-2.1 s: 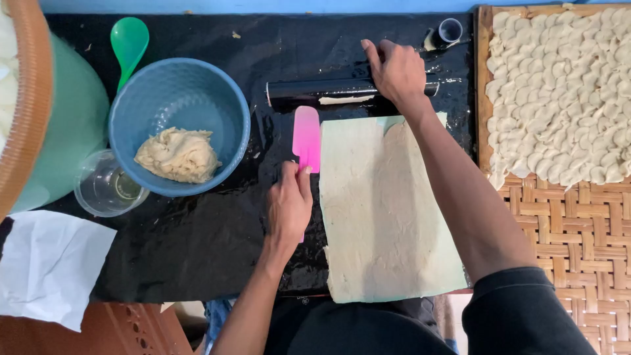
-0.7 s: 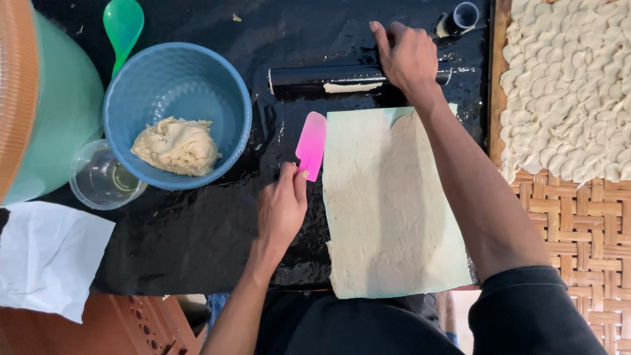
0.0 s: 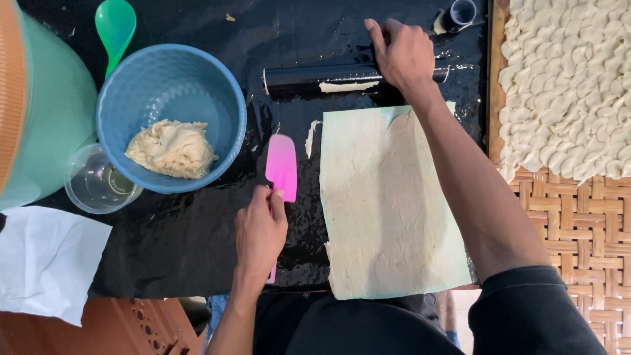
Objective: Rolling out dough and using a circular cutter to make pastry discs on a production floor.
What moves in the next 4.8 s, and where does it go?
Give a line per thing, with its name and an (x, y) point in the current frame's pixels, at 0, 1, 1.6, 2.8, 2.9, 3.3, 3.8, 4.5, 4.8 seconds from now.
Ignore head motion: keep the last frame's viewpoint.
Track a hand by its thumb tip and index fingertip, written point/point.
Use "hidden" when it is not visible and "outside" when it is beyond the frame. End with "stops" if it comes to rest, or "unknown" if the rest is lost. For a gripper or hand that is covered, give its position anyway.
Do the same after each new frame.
pink spatula: (281, 185) (335, 156) (370, 153) (314, 124) (316, 124) (324, 124) (353, 109) (361, 101) (369, 108)
black rolling pin: (355, 78) (357, 81) (361, 80) (376, 82) (379, 82) (378, 80) stops
strip of scrap dough: (347, 87) (347, 87) (347, 87) (347, 87) (347, 87) (364, 81) (381, 85) (387, 83) (395, 92)
left hand: (279, 191)/(275, 199) (327, 165)/(319, 158) (343, 176)/(367, 144) (305, 135)/(299, 139) (305, 135)/(298, 139) (313, 130)/(303, 132) (335, 111)/(327, 112) (346, 103)/(335, 104) (354, 113)/(345, 111)
right hand: (370, 22)/(388, 44) (371, 26)/(388, 46) (376, 24)/(390, 44) (407, 35)/(423, 57) (408, 36)/(424, 59) (408, 32)/(419, 53) (412, 31)/(421, 52) (412, 25)/(425, 59) (413, 25)/(425, 57)

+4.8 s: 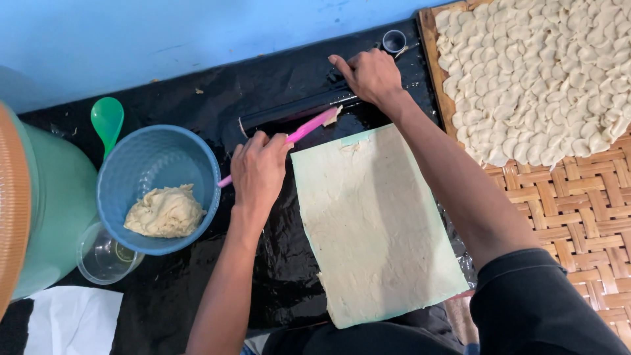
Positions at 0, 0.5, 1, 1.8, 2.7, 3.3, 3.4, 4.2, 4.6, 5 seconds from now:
pink spatula: (294, 137) (286, 149) (311, 138) (323, 164) (234, 211) (211, 212) stops
black rolling pin: (318, 106) (318, 107) (318, 107) (320, 109) (324, 114) (300, 107) (296, 140) (327, 181) (326, 168) (329, 169)
strip of scrap dough: (332, 116) (333, 125) (348, 122) (358, 149) (350, 150) (350, 150) (350, 150) hidden hidden hidden
left hand: (290, 143)/(283, 144) (283, 142)/(271, 157) (304, 132)/(290, 143) (309, 177)/(312, 163) (250, 229)/(230, 201) (292, 164)/(263, 117) (300, 168)/(286, 119) (321, 208)/(316, 178) (328, 167)/(302, 138) (328, 166)/(307, 133)
right hand: (332, 59)/(355, 81) (336, 51)/(360, 80) (337, 48)/(360, 76) (339, 51)/(360, 77) (354, 103)/(364, 83) (365, 130)/(382, 103) (366, 152)/(378, 117) (380, 187)/(392, 150) (362, 157)/(377, 122) (363, 150)/(375, 116)

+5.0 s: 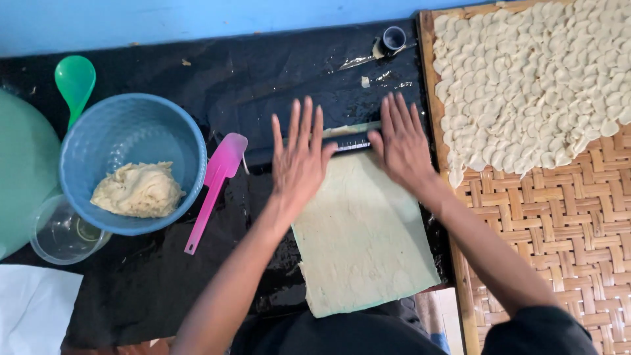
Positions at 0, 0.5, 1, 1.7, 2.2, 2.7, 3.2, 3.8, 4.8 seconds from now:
black rolling pin: (335, 148) (334, 141) (331, 155) (329, 119) (321, 96) (320, 90) (329, 70) (355, 81) (270, 166)
ragged piece of scrap dough: hidden hidden hidden hidden (337, 106) (341, 84) (348, 76) (371, 96) (243, 115)
left hand: (336, 145)/(318, 107) (341, 133)/(319, 100) (342, 161)/(323, 123) (342, 103)/(330, 73) (315, 99)/(307, 79) (308, 108)/(295, 90) (313, 125)/(296, 101) (332, 147)/(315, 116) (264, 232)/(246, 218)
right hand: (372, 132)/(388, 98) (367, 116)/(386, 86) (367, 147)/(388, 108) (367, 59)/(381, 43) (421, 71)/(411, 83) (408, 107)/(406, 108) (393, 110)/(395, 101) (384, 101)/(385, 79) (261, 103)/(263, 94)

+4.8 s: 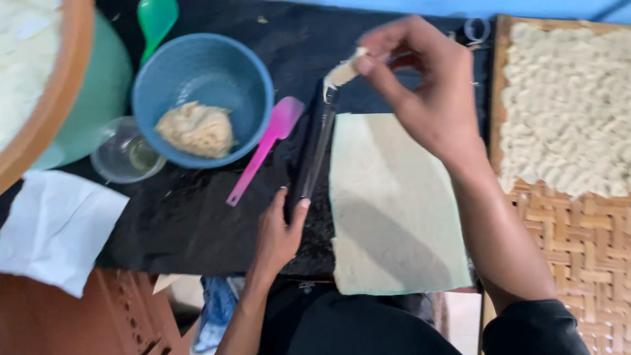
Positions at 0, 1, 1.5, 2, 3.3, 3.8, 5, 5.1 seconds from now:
black rolling pin: (314, 148) (310, 113) (292, 133) stops
small dark circular cutter: (474, 32) (474, 32) (480, 52) (486, 69) (350, 133) (350, 132) (370, 134) (371, 133)
left hand: (304, 203)/(287, 188) (304, 175)/(289, 157) (330, 160)/(328, 135) (330, 142)/(342, 119) stops
right hand: (366, 63)/(372, 55) (253, 124)/(275, 121) (471, 60)/(478, 23) (466, 73)/(503, 57) (344, 144)/(357, 119) (344, 139)/(361, 121) (360, 138)/(380, 133) (361, 136)/(383, 129)

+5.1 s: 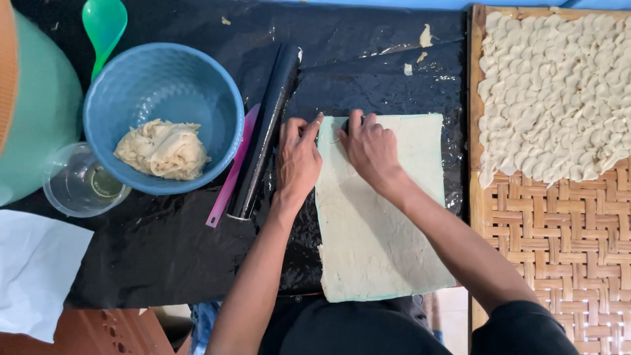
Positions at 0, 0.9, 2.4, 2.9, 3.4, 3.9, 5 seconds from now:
small dark circular cutter: (349, 127) (377, 127) (397, 128) (398, 129) (426, 131) (423, 130) (331, 155)
right hand: (339, 131)/(361, 122) (368, 137)/(389, 118) (384, 130)/(410, 128) (387, 132)/(409, 127) (415, 138)/(437, 121) (410, 131)/(436, 125) (323, 168)/(339, 146)

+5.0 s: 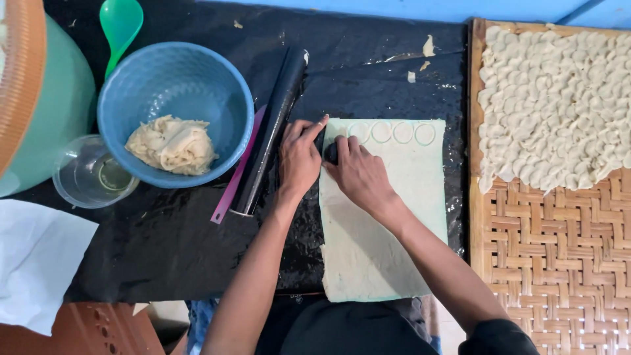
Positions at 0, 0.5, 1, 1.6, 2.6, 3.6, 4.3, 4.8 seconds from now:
small dark circular cutter: (333, 153) (333, 152) (361, 158) (355, 155) (382, 157) (390, 151) (400, 154) (399, 154)
right hand: (325, 166)/(342, 145) (324, 162)/(344, 150) (351, 168)/(369, 149) (344, 158)/(365, 147) (375, 166)/(391, 146) (380, 155)/(399, 146) (388, 156)/(412, 157) (386, 159)/(410, 154)

